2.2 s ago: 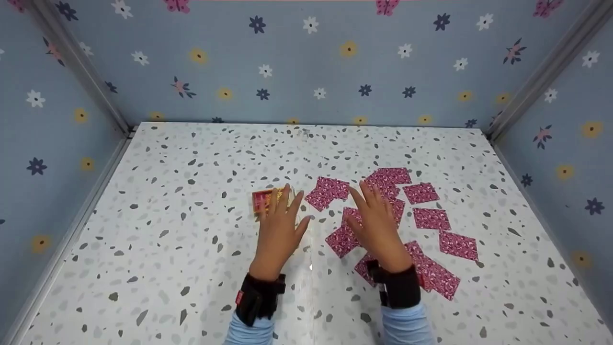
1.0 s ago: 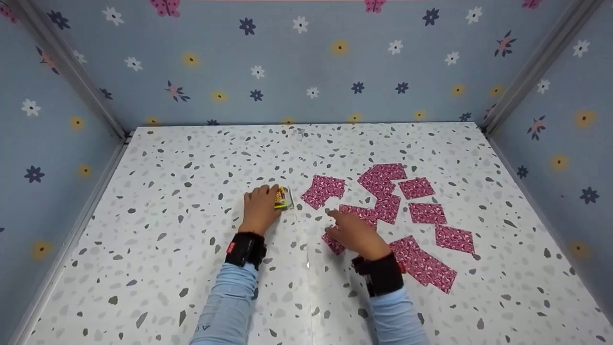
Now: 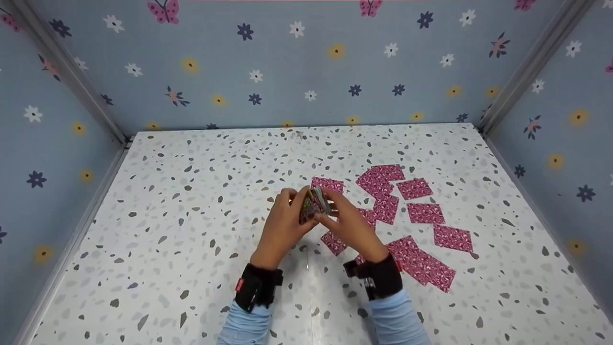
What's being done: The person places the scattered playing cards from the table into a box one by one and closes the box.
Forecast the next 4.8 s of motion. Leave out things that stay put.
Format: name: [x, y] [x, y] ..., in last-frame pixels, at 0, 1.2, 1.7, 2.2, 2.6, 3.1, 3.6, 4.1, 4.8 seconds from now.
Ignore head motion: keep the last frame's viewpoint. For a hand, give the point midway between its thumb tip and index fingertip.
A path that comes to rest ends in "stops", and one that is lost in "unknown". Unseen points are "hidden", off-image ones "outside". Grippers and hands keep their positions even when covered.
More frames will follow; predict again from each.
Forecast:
right hand: [312, 197] [329, 186] [319, 193] [314, 196] [310, 198] [331, 205] [340, 224] [339, 227] [346, 223]

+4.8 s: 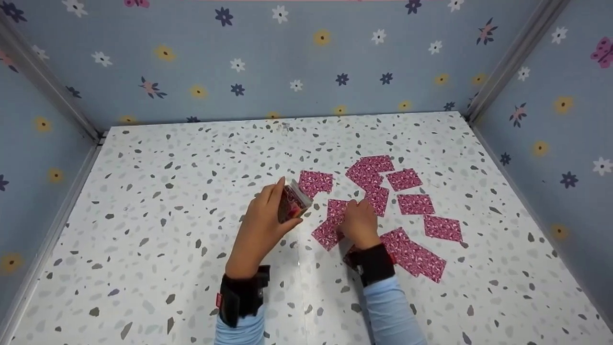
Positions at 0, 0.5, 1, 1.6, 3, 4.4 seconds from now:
pink patterned playing card: [328, 235] [328, 235] [326, 237] [327, 238] [332, 237] [339, 180]
right hand: [336, 217] [326, 221] [325, 222] [323, 226] [319, 225] [343, 176]

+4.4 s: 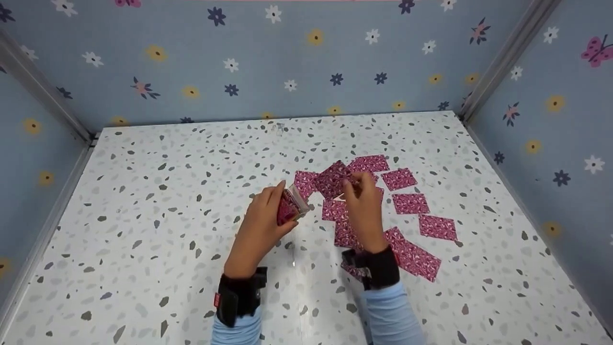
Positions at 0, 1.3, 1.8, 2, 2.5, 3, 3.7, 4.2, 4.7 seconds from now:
pink patterned playing card: [333, 180] [314, 191] [309, 195] [307, 196] [303, 198] hidden hidden hidden hidden
right hand: [337, 176] [322, 175] [313, 182] [309, 186] [302, 193] [322, 188] [341, 215] [341, 221] [343, 222]

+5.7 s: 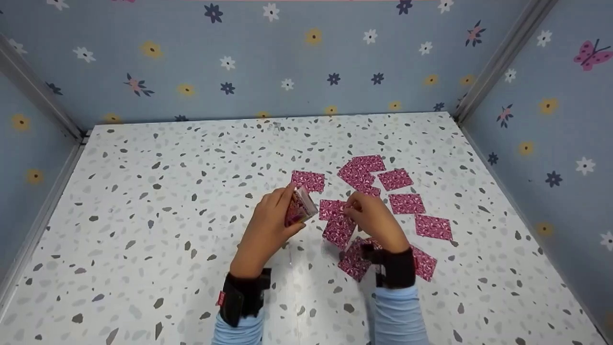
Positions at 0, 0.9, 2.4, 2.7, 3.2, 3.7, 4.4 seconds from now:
pink patterned playing card: [340, 229] [330, 189] [312, 199] hidden hidden hidden hidden
right hand: [338, 206] [340, 176] [312, 189] [312, 182] [334, 189] [335, 200] [336, 212]

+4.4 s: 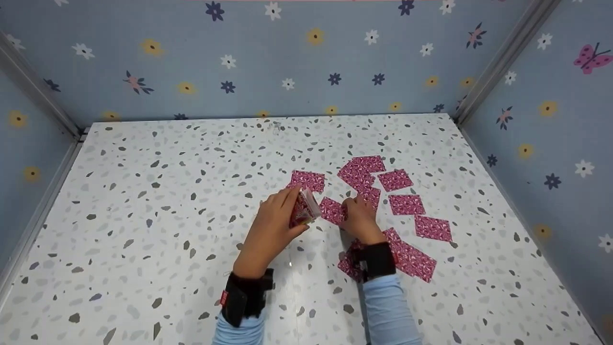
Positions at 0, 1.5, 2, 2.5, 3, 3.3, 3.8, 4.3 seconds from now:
pink patterned playing card: [334, 212] [333, 213] [334, 205] [344, 184] [329, 190] [326, 193] [321, 200] [320, 201]
right hand: [336, 212] [330, 206] [338, 199] [349, 178] [335, 182] [332, 182] [327, 187] [326, 188]

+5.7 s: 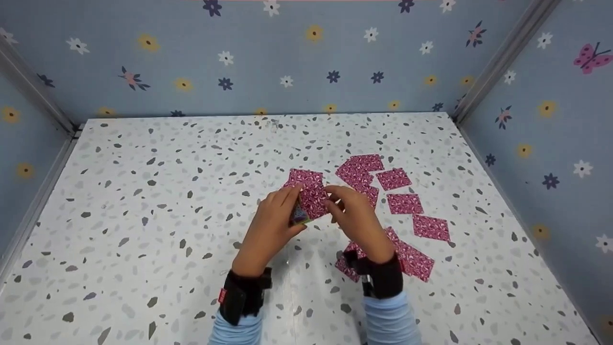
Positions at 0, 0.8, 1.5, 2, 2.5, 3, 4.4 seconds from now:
right hand: [316, 192] [325, 192] [331, 214] [365, 213] [369, 222] [360, 225] [354, 244]

